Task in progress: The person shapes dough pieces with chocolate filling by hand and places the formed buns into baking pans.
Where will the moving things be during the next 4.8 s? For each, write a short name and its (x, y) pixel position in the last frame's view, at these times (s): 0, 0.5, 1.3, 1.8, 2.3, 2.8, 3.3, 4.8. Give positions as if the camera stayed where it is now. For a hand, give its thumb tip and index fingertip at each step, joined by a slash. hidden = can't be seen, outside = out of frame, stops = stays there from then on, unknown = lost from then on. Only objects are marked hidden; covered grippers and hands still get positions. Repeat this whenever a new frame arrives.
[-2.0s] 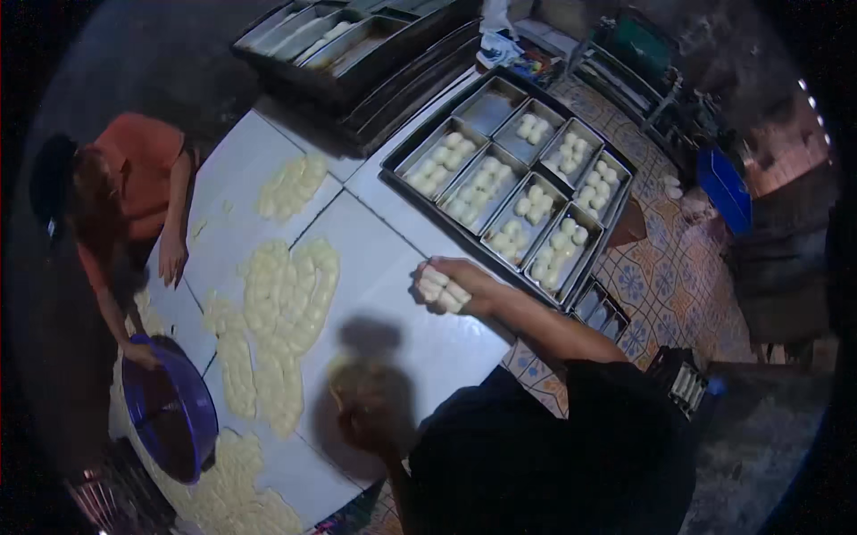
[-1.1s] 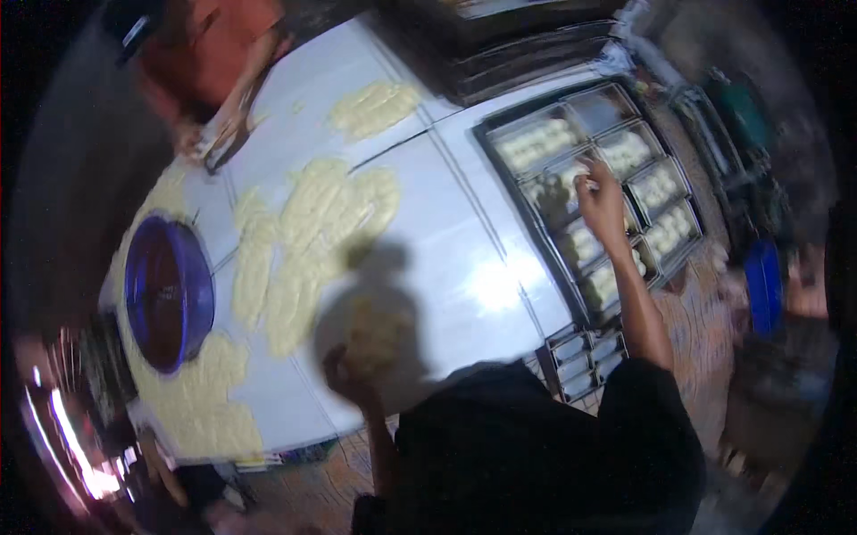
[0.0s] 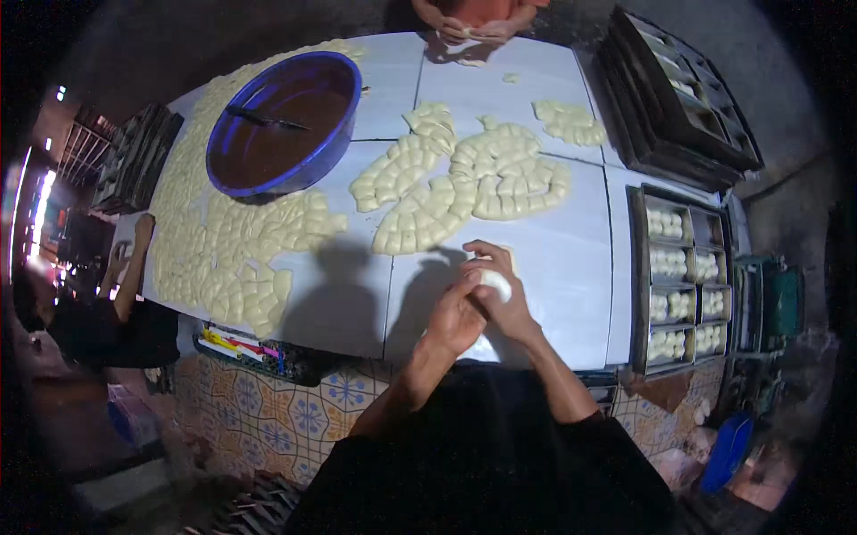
small pale dough piece: (493, 285) (464, 272) (389, 179) (475, 271) (510, 304) (532, 297) (538, 293) (538, 293)
small pale dough piece: hidden hidden hidden hidden hidden (466, 303) (576, 289) (390, 190)
left hand: (470, 272)/(482, 268) (433, 252)/(461, 251) (340, 147)/(388, 158) (470, 282)/(469, 261) (506, 312)/(501, 277) (468, 315)/(470, 294) (495, 316)/(491, 293) (326, 167)/(387, 176)
right hand: (473, 288)/(464, 263) (443, 271)/(441, 239) (460, 221)/(453, 213) (486, 285)/(482, 268) (517, 305)/(520, 282) (544, 300)/(548, 269) (569, 317)/(575, 280) (445, 223)/(435, 215)

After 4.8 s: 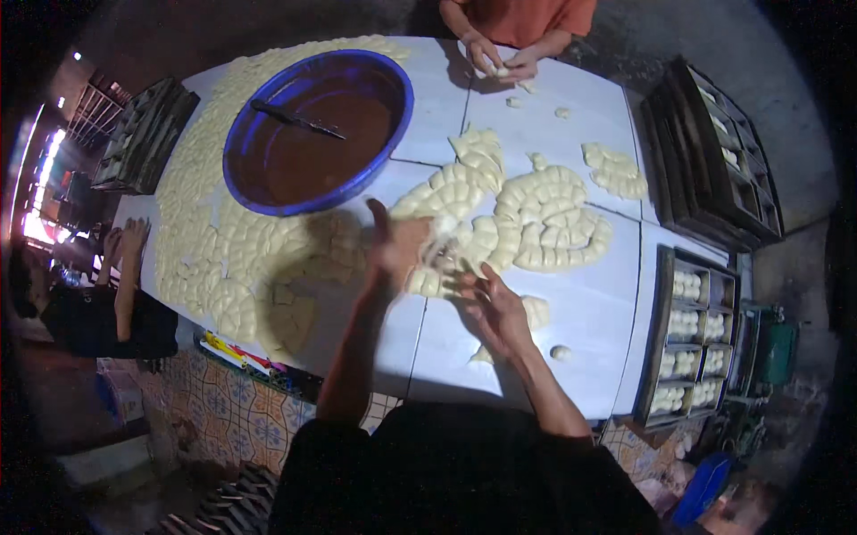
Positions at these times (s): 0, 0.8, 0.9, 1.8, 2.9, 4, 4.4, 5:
small pale dough piece: (441, 234) (529, 370) (530, 374) (562, 353) stops
small pale dough piece: hidden hidden hidden (511, 373) (368, 160) (520, 348) (542, 394) (583, 354)
left hand: (376, 202)/(439, 217) (531, 366)/(527, 360) (533, 373)/(530, 362) (489, 361)/(507, 336) (343, 140)/(360, 154) (521, 347)/(519, 343) (545, 397)/(552, 370) (485, 370)/(484, 349)
right hand: (494, 279)/(480, 262) (537, 368)/(535, 359) (540, 369)/(538, 357) (513, 387)/(514, 378) (498, 348)/(511, 261) (532, 350)/(534, 336) (554, 383)/(545, 369) (550, 351)/(547, 332)

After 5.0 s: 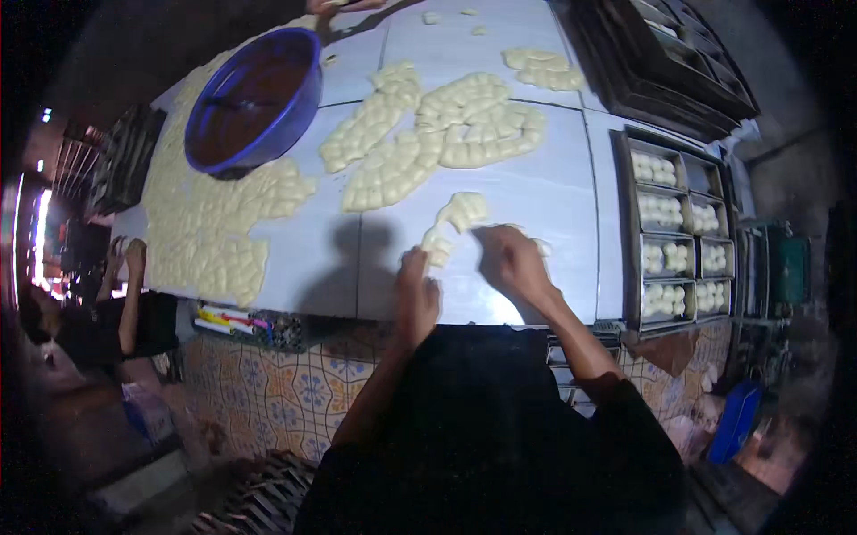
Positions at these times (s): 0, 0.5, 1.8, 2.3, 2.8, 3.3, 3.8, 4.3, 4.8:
small pale dough piece: (513, 232) (513, 232) (513, 232) (513, 232) (513, 232) (513, 232) (509, 234) (503, 227) (698, 187)
small pale dough piece: (511, 247) (511, 247) (511, 247) (511, 247) (511, 247) (511, 247) (506, 250) (492, 237) (688, 193)
small pale dough piece: (541, 249) (541, 249) (541, 249) (541, 249) (541, 249) (541, 249) (530, 240) (634, 210) (700, 192)
small pale dough piece: (437, 249) (515, 275) (278, 134) (402, 196) (459, 243) (516, 276) (530, 250) (628, 219) (692, 197)
left hand: (433, 279)/(426, 255) (443, 277)/(435, 258) (279, 80)/(286, 100) (354, 166)/(395, 175) (455, 238)/(457, 237) (511, 273)/(511, 247) (502, 249)/(502, 214) (440, 271)/(430, 244) (414, 219)/(442, 212)
right hand: (496, 246)/(486, 224) (515, 288)/(502, 267) (414, 206)/(426, 174) (424, 191)/(416, 189) (463, 235)/(462, 223) (516, 274)/(506, 250) (533, 259)/(534, 231) (499, 244)/(500, 228) (714, 180)/(701, 178)

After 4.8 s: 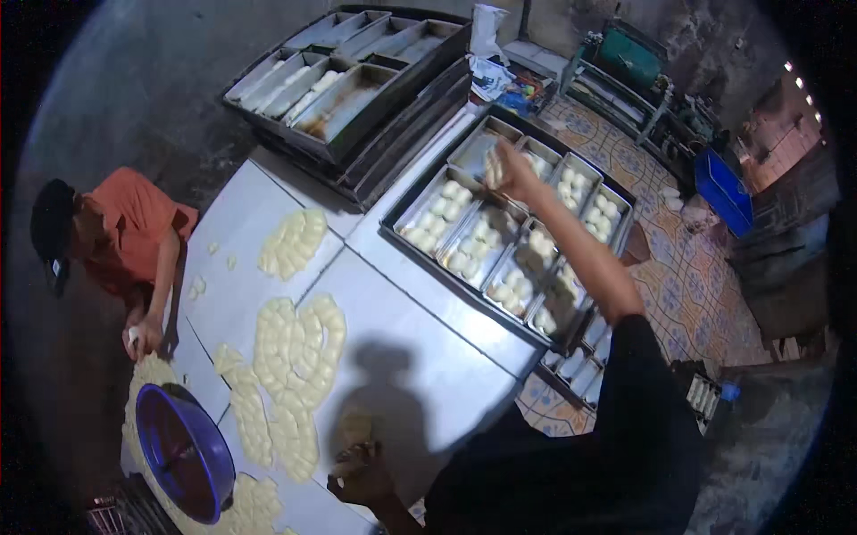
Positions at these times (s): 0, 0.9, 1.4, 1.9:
small pale dough piece: (491, 160) (483, 145) stops
small pale dough piece: (490, 177) (492, 151) stops
small pale dough piece: (498, 160) (489, 137) stops
small pale dough piece: (497, 175) (497, 143) stops
small pale dough piece: hidden (369, 432) (343, 497) (213, 468)
left hand: (332, 472)/(339, 455) (364, 427)/(342, 400) (322, 493)/(332, 469) (178, 441)/(202, 441)
right hand: (497, 136)/(486, 151) (379, 419)/(368, 413) (341, 501)/(323, 479) (330, 476)/(310, 425)

